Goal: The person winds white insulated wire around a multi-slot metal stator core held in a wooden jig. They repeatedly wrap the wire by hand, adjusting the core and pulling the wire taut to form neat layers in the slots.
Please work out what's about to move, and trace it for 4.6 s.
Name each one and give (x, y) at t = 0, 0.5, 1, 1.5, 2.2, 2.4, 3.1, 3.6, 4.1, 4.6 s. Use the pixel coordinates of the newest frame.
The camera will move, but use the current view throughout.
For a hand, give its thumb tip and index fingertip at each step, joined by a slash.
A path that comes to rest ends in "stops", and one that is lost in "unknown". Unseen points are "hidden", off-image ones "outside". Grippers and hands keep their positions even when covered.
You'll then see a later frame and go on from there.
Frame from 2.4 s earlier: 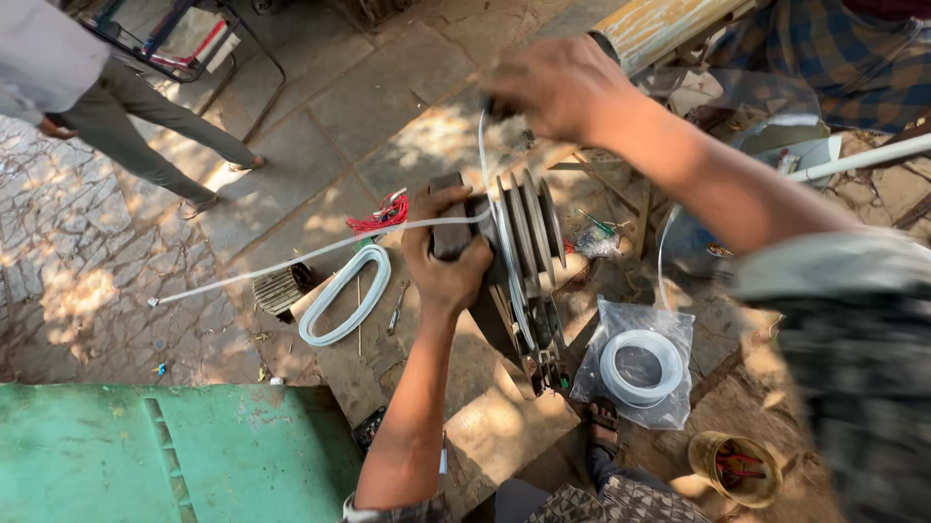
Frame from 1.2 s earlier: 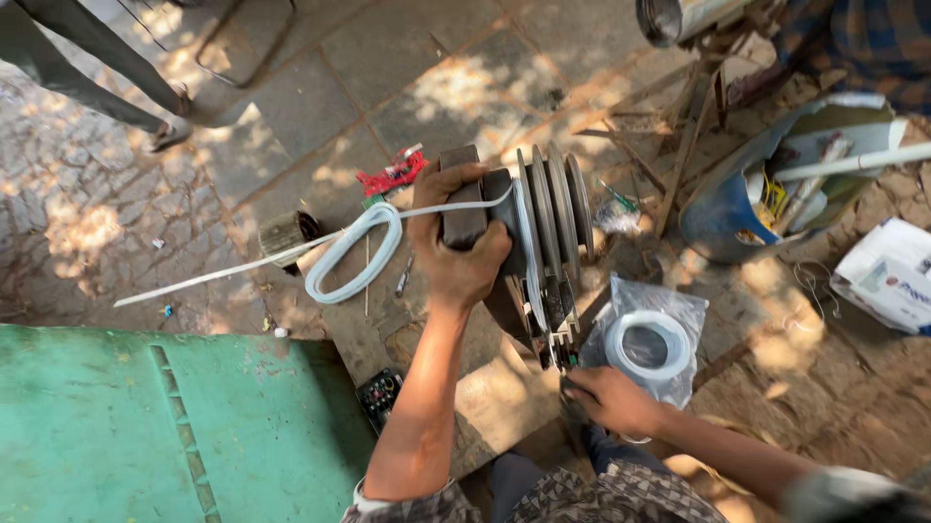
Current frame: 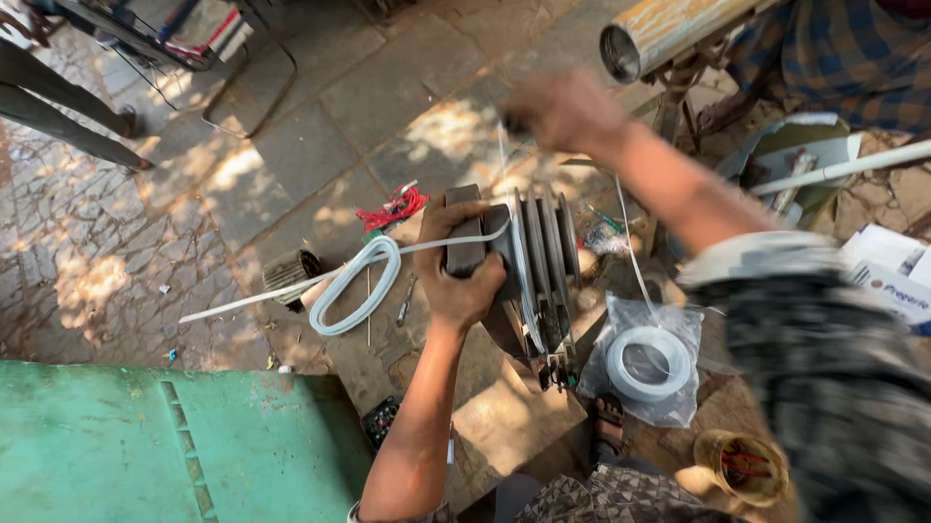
white insulated wire: (525, 298) (515, 292) (511, 316) (522, 298) (526, 303) (528, 299) (529, 314) (518, 292) (513, 304) (492, 283)
small dark gripping pad: (512, 122) (540, 371) (521, 264) (502, 159) (499, 126) hidden hidden hidden (552, 383) hidden
left hand: (489, 256)/(478, 211) (464, 221)/(448, 182) (469, 268)/(460, 223) (481, 257)/(472, 214) (485, 239)/(473, 197) (489, 284)/(476, 236) (490, 272)/(480, 224) (477, 226)/(461, 185) (463, 255)/(451, 211) (451, 236)/(432, 197)
right hand: (521, 141)/(506, 130) (580, 355)/(575, 343) (556, 365)/(555, 352) (528, 173)/(504, 163) (534, 150)/(527, 146) (553, 229)/(545, 221) (533, 222)/(527, 210) (589, 294)/(594, 286) (565, 370)/(565, 364) (551, 321)/(529, 299)

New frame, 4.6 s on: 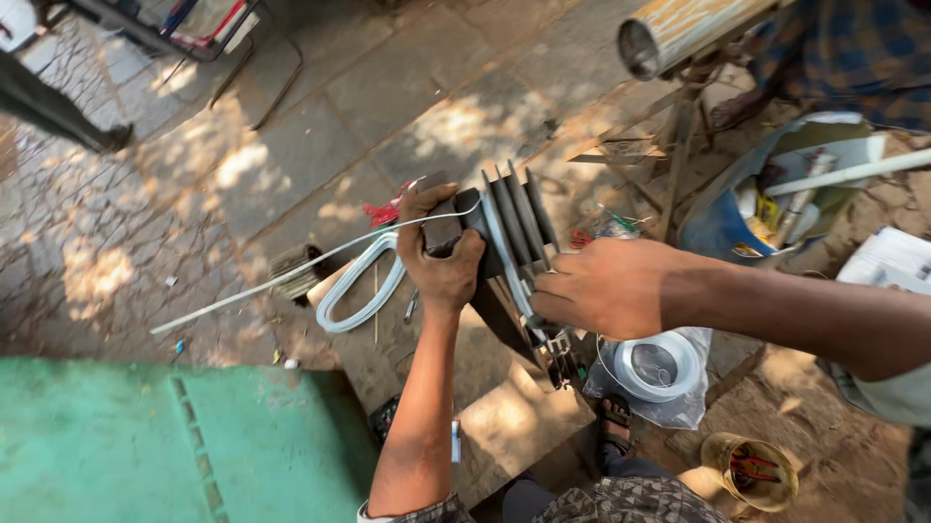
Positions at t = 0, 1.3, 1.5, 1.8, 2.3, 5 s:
white insulated wire: (514, 283) (535, 309) (526, 316) (544, 316) (557, 325) (520, 351)
left hand: (473, 235)/(454, 195) (501, 278)/(491, 229) (497, 301)/(478, 247) (511, 334)/(468, 299) (569, 379)/(553, 370) unknown
right hand: (574, 323)/(551, 301) (546, 243)/(536, 232) (553, 310)/(549, 299) (563, 310)/(564, 310) (564, 322)/(574, 312) (550, 364)/(544, 340)

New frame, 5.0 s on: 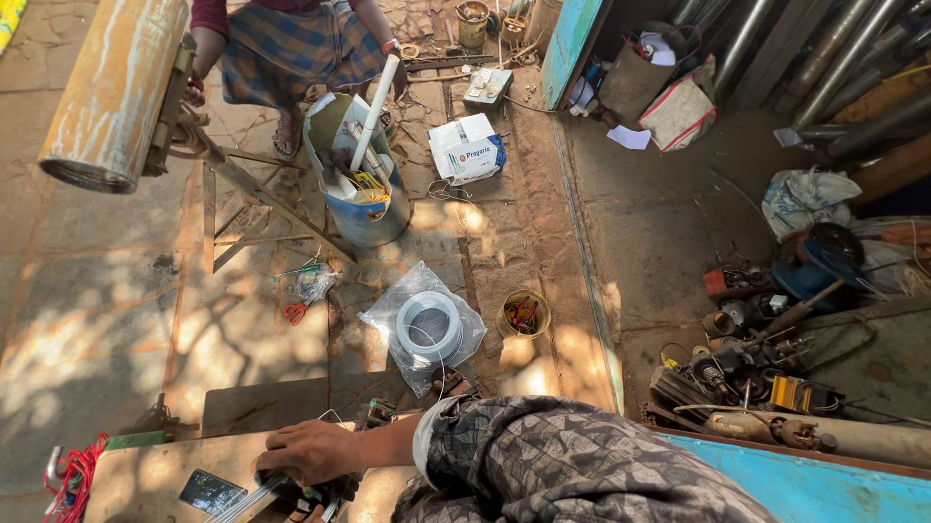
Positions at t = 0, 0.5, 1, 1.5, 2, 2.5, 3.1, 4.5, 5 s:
white insulated wire: (247, 504) (264, 481) outside (288, 458) (290, 446) (252, 476) (218, 455) (233, 436) (228, 432)
small dark gripping pad: hidden hidden hidden hidden hidden hidden (365, 445) (395, 429) (394, 427)
right hand: (290, 472)/(255, 468) (293, 469)/(256, 465) (289, 424)/(272, 427) (284, 398)/(275, 398) (277, 399)/(268, 404) (296, 431)/(285, 436) (360, 443)/(355, 436) (381, 427)/(384, 419) (380, 426)/(382, 419)

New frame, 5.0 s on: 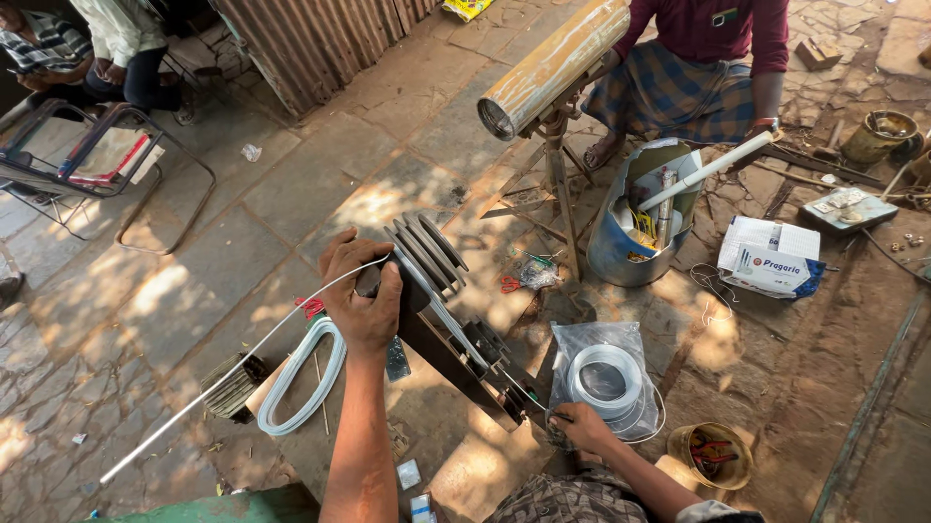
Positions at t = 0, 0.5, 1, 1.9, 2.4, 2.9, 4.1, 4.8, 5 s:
white insulated wire: (457, 331) (452, 332) (452, 340) (468, 350) (478, 336) (468, 333) (444, 346) (455, 338) (454, 339)
small dark gripping pad: (557, 431) (550, 440) (550, 453) (583, 433) (574, 445) (572, 447) (578, 431) (586, 448) (581, 453)
left hand: (395, 268)/(387, 250) (395, 272)/(388, 262) (387, 282)/(400, 269) (408, 286)/(415, 273) (392, 281)/(398, 271) (401, 276)/(410, 266) (414, 279)/(422, 263) (404, 276)/(410, 262) (406, 276)/(410, 263)
right hand: (549, 421)/(552, 417) (543, 435)/(546, 430) (546, 447)/(546, 438) (574, 423)/(573, 420) (568, 430)/(566, 422) (566, 444)/(568, 425) (575, 426)/(574, 420) (580, 429)/(572, 426) (572, 440)/(567, 435)

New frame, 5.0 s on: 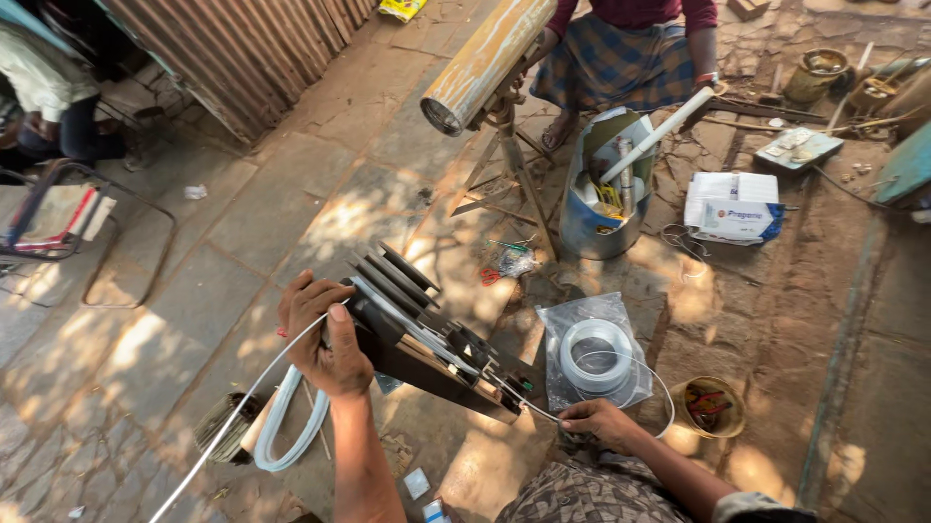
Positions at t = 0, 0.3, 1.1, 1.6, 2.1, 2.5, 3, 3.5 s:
white insulated wire: (433, 346) (439, 347) (441, 346) (441, 345) (435, 328) (428, 326) (435, 328) (431, 353)
left hand: (342, 303)/(349, 287) (339, 300)/(349, 285) (344, 297)/(358, 285) (336, 299)/(348, 286) (343, 285)/(331, 275) (327, 289)/(308, 272) (332, 284)/(313, 275) (335, 296)/(320, 280)

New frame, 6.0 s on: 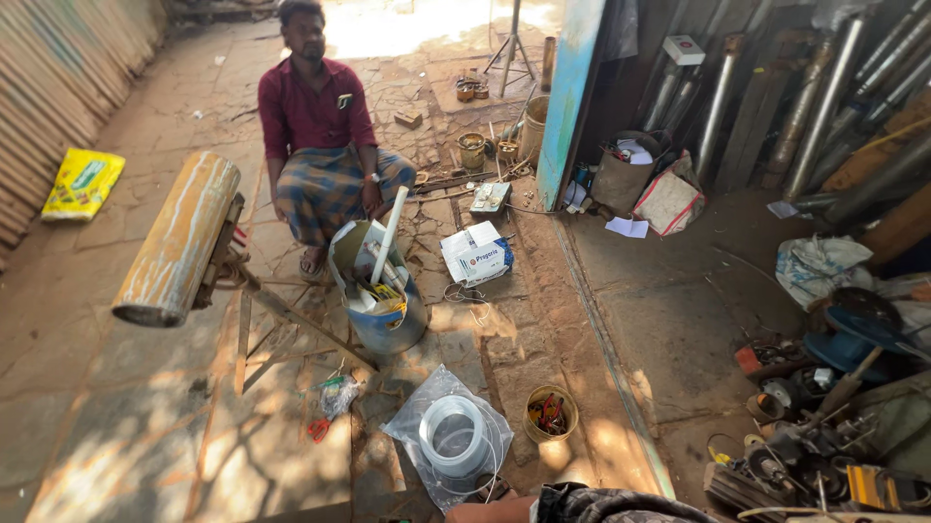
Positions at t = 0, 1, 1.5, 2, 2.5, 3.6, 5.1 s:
small dark gripping pad: hidden outside outside (16, 431) outside hidden hidden
left hand: (116, 439)/(63, 451) outside outside outside outside outside outside

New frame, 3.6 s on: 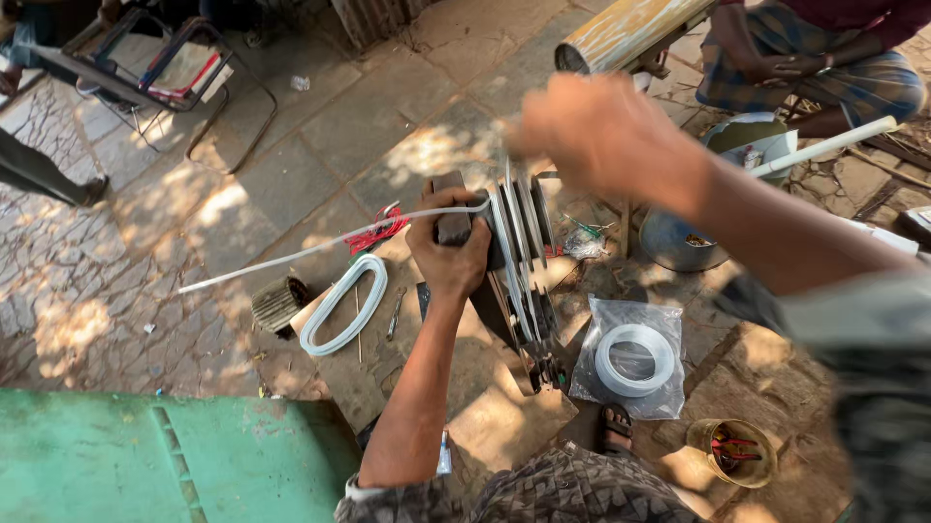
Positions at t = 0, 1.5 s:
left hand: (476, 223)/(470, 204) (481, 205)/(477, 184)
right hand: (556, 178)/(543, 168) (567, 195)/(540, 184)

